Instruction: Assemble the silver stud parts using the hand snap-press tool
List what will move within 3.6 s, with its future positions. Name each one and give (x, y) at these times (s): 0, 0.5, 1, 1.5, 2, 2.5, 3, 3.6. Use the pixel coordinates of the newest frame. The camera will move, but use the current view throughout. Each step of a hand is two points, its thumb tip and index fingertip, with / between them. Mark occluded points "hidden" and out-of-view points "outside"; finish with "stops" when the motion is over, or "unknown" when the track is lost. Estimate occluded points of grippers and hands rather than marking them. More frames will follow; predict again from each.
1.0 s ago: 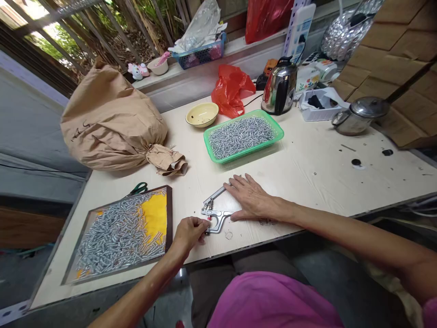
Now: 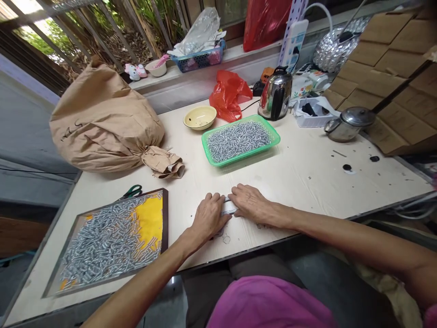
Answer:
silver hand snap-press pliers: (227, 208) (227, 205) (208, 221) (204, 214) (206, 227) (211, 223) stops
left hand: (228, 215)/(225, 202) (226, 213)/(224, 200) (237, 232)/(243, 219) (148, 224)/(154, 222) (154, 218)/(156, 218) (204, 231)/(199, 233) (206, 232)/(198, 235) (205, 235)/(197, 237)
right hand: (237, 212)/(234, 203) (233, 212)/(229, 200) (213, 210)/(213, 212) (199, 237)/(203, 241) (217, 162)/(207, 159) (227, 226)/(226, 225) (226, 225)/(226, 224) (223, 227)/(216, 197)

